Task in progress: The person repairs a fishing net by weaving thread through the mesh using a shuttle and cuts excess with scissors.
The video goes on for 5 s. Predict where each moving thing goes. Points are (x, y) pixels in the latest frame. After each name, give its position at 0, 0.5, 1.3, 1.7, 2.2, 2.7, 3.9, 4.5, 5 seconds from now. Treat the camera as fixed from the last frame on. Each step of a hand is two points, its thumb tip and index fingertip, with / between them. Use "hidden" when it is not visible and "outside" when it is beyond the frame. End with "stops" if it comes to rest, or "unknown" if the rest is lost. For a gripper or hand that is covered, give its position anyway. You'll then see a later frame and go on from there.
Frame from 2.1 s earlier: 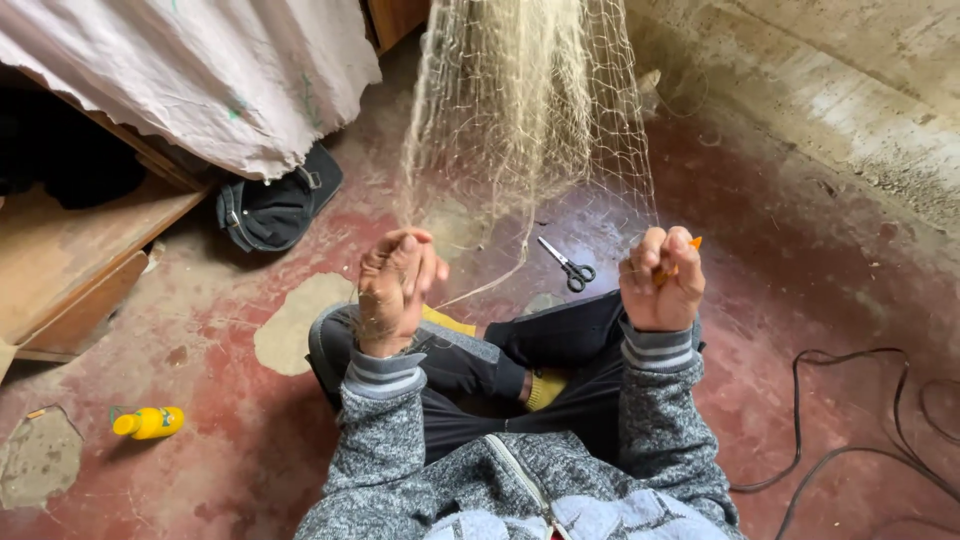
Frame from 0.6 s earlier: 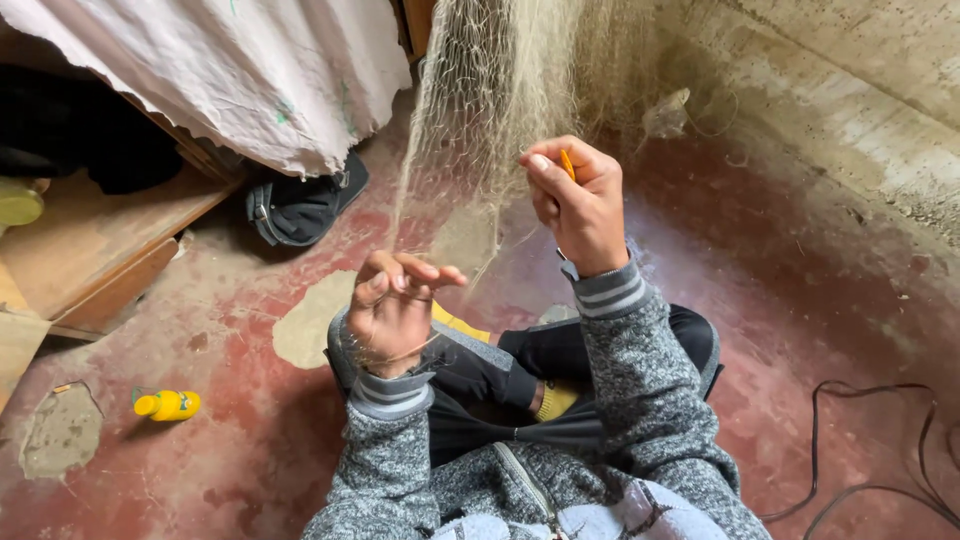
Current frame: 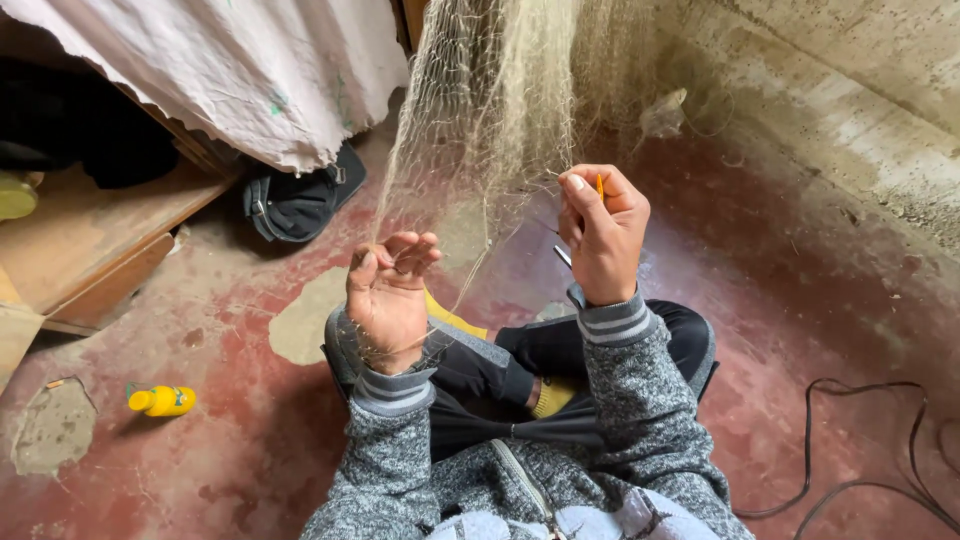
pale mesh fishing net: (487, 112) (506, 111) (522, 117) (528, 113) (526, 114) (531, 114) (548, 121) stops
orange netting shuttle: (600, 193) (607, 194) (578, 242) (602, 278) (618, 290) (639, 296) (658, 294) stops
left hand: (369, 256)/(389, 269) (399, 261)/(410, 276) (395, 251)/(437, 214) (352, 269)/(384, 195) (408, 287)/(300, 230) (430, 257)/(304, 243) (409, 272)/(342, 239) (414, 273)/(338, 252) (448, 277)/(361, 257)
right hand: (572, 179)/(565, 180) (584, 177)/(578, 170) (558, 227)/(552, 224) (595, 250)/(585, 247) (626, 252)/(616, 253) (650, 257)/(638, 259) (671, 252)/(663, 249) (672, 253)/(663, 249) (664, 250)/(655, 246)

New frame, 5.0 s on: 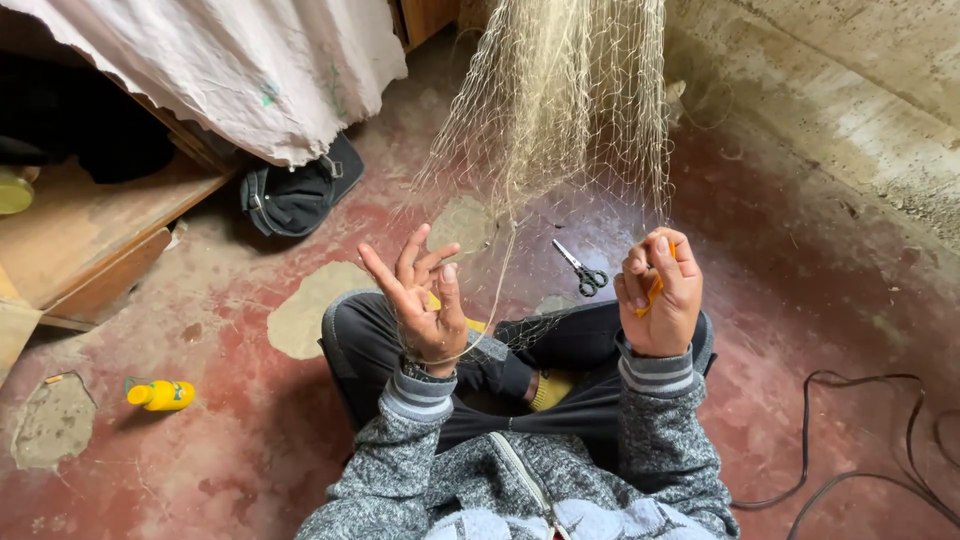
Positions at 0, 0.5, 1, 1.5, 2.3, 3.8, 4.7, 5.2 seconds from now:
pale mesh fishing net: (547, 112) (553, 114) (519, 118) (518, 128) (623, 147) (463, 90) (523, 90) (491, 94)
orange netting shuttle: (655, 285) (682, 303) (711, 323) (569, 320) (725, 351) (511, 180) (633, 215) (625, 176)
left hand: (445, 269)/(358, 248) (466, 272)/(394, 238) (490, 285)/(474, 235) (487, 283)/(499, 262) (473, 249)/(483, 228) (413, 217)/(420, 227) (412, 184)/(422, 184) (473, 194)/(480, 197)
right hand: (663, 240)/(653, 237) (663, 255)/(679, 223) (747, 286)/(761, 255) (570, 288)/(554, 287) (774, 321)/(737, 336) (497, 180)/(478, 159) (638, 177)/(629, 183) (601, 156)/(611, 143)

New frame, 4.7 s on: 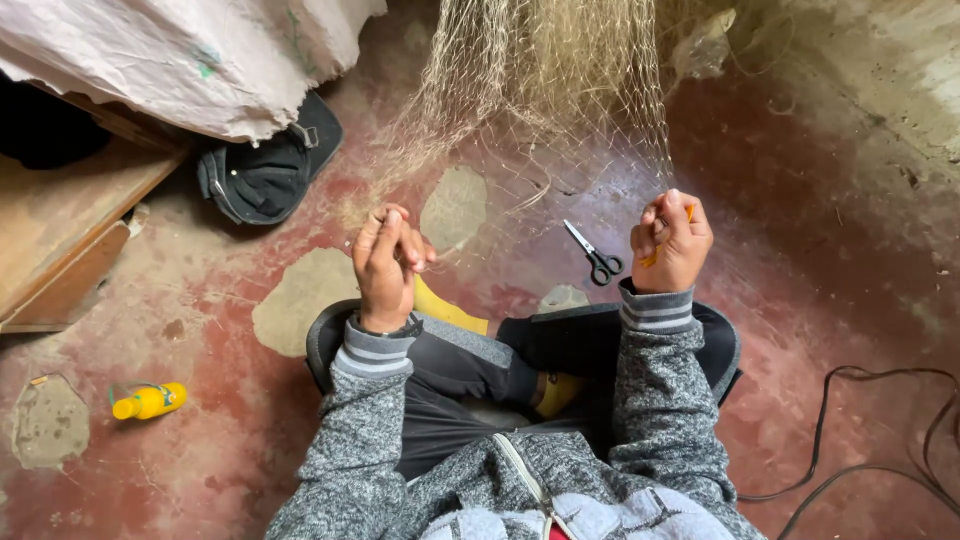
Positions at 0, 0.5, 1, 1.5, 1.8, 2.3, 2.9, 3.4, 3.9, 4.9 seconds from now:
pale mesh fishing net: (533, 83) (490, 93) (537, 97) (570, 91) (581, 91) (539, 113) (560, 98) (564, 99) (572, 99) (566, 117)
orange netting shuttle: (666, 240) (664, 213) (623, 246) (690, 260) (719, 259) (646, 228) (658, 272) (671, 273) (680, 269) (690, 281)
left hand: (392, 215)/(404, 214) (468, 226)/(478, 228) (472, 223)/(484, 214) (406, 226)/(429, 240) (408, 230)/(431, 202) (519, 267)/(542, 270) (407, 247)/(437, 235) (404, 269)/(419, 295) (410, 275)/(448, 276) (365, 279)/(404, 265)
right hand: (676, 193)/(663, 199) (634, 185)/(649, 166) (613, 212)/(605, 211) (698, 215)/(693, 216) (738, 211)/(730, 207) (632, 219)/(615, 191) (652, 241)/(645, 248) (672, 238)/(665, 242) (681, 232)/(673, 238) (696, 236)/(686, 241)

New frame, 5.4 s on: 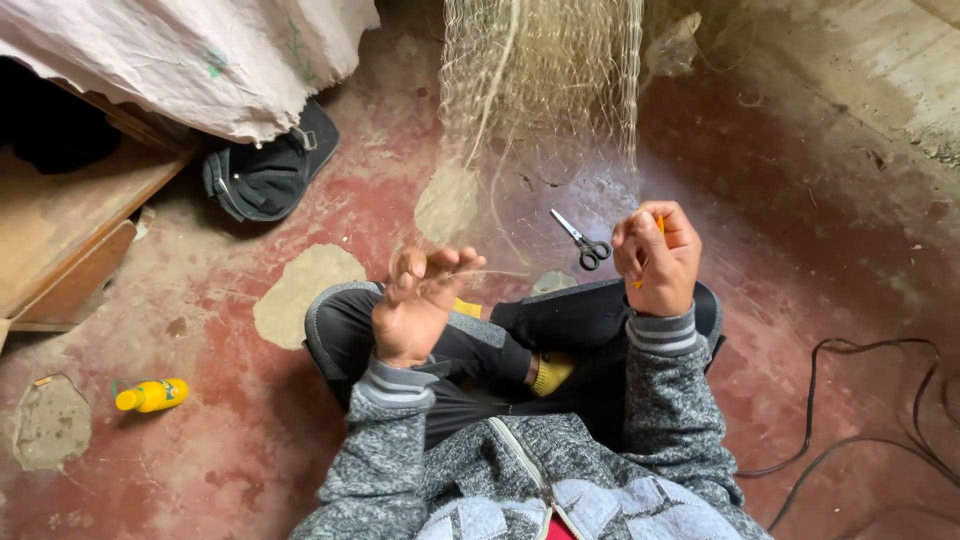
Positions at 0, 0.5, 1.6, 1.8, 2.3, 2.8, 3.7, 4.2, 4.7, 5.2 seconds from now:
pale mesh fishing net: (533, 98) (558, 110) (527, 112) (483, 118) (459, 120) (452, 122) (470, 130) (468, 133) (480, 141) (480, 137)
orange netting shuttle: (651, 249) (663, 262) (642, 248) (590, 265) (520, 286) stops
black-handled scissors: (581, 241) (581, 241) (581, 241) (581, 241) (581, 241) (551, 230) (492, 363) (502, 393) (479, 341) (491, 341)
left hand: (407, 277)/(421, 277) (487, 274)/(494, 268) (460, 274)/(463, 273) (450, 264)/(456, 265) (423, 248)/(431, 248) (430, 247)/(439, 238) (445, 257)/(454, 261) (452, 260)/(459, 274) (463, 274)/(476, 278) (466, 273)/(477, 271)
right hand: (648, 216)/(641, 215) (660, 225)/(652, 226) (646, 200)/(628, 202) (653, 196)/(642, 196) (567, 237)/(579, 235) (568, 239)/(578, 237) (538, 357)/(510, 358) (537, 439)/(509, 384) (497, 381)/(492, 325) (510, 369)/(501, 320)

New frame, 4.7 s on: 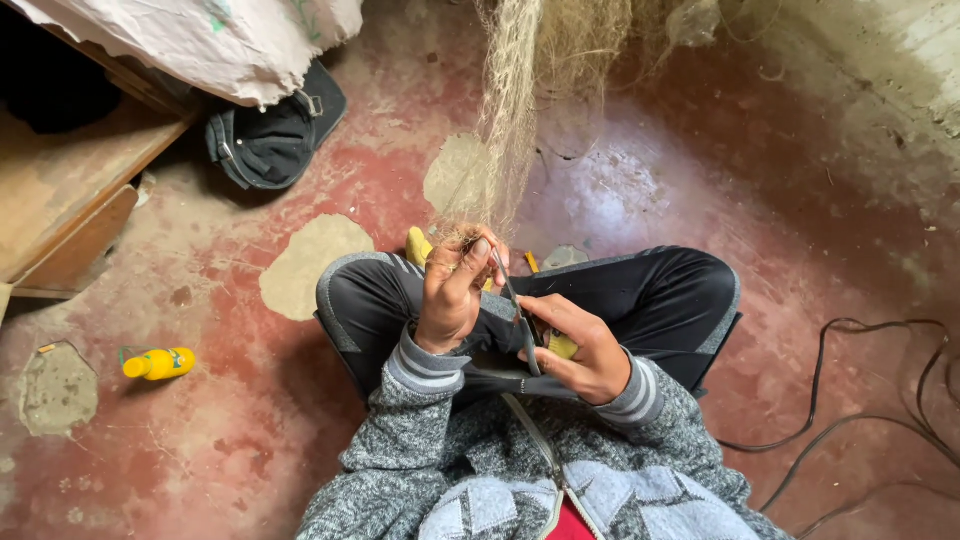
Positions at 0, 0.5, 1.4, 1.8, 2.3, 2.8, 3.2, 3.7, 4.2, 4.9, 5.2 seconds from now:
pale mesh fishing net: (509, 102) (508, 98) (509, 100) (507, 98) (507, 95) (503, 95) (502, 94) (485, 85) (482, 72) (523, 76) (523, 84)
black-handled scissors: (519, 307) (546, 315) (548, 306) (540, 300) (542, 296) (540, 300) (576, 281) (554, 233) (555, 229) (559, 220) (559, 220)
left hand: (485, 244)/(498, 248) (488, 243)/(498, 242) (488, 249)/(498, 250) (485, 248)/(493, 245) (486, 250)/(492, 245) (487, 253)/(493, 248) (469, 247)/(479, 250) (439, 232)/(462, 243) (430, 227)/(451, 234) (465, 217)/(477, 204) (461, 230)/(472, 240)
right hand: (519, 354)/(514, 297) (531, 342)/(524, 291) (538, 334)/(529, 287) (529, 323)/(524, 283) (537, 313)/(532, 279) (537, 318)/(532, 282) (566, 310)/(563, 272) (567, 238)/(567, 230) (529, 194)/(473, 171) (550, 215)/(544, 222) (560, 211)/(555, 217)

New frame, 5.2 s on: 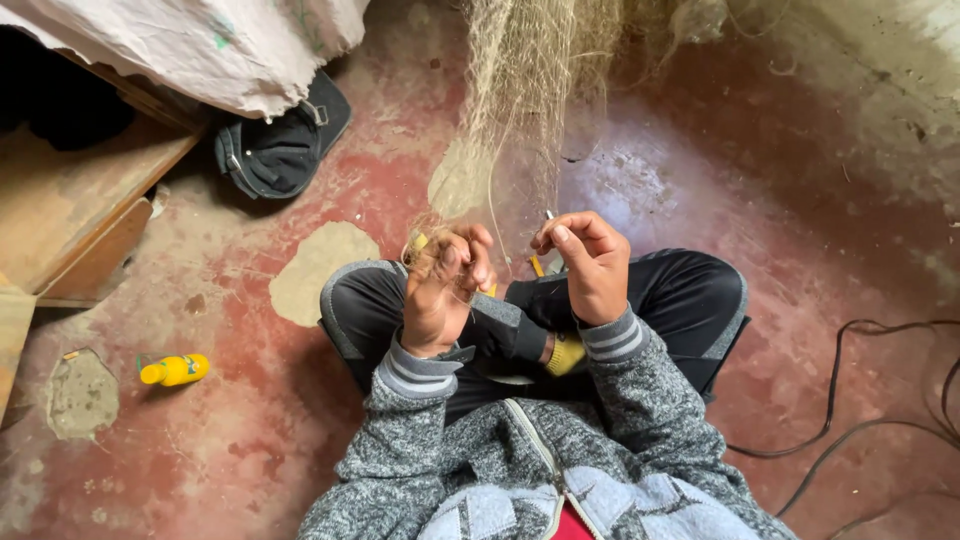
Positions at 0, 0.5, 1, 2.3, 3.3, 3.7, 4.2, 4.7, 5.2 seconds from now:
pale mesh fishing net: (516, 105) (511, 111) (498, 109) (489, 118) (477, 120) (486, 124) (497, 120) (518, 117) (509, 123)
orange netting shuttle: (535, 267) (535, 267) hidden hidden hidden (574, 241) (536, 254) (555, 247) (563, 235)
left hand: (456, 251)/(468, 261) (467, 273)/(476, 282) (475, 285)/(488, 295) (458, 289)/(469, 295) (428, 274)/(445, 268) (440, 268)/(461, 271) (470, 280)/(483, 279) (453, 239)/(464, 246) (451, 258)/(468, 267)
right hand: (557, 229)/(552, 235) (548, 236)/(551, 226) (517, 235)/(523, 220) (516, 264)/(495, 251) (522, 239)/(531, 230) (588, 245)/(574, 234) (541, 245)/(532, 241) (567, 243)/(562, 238) (576, 238)/(571, 237)

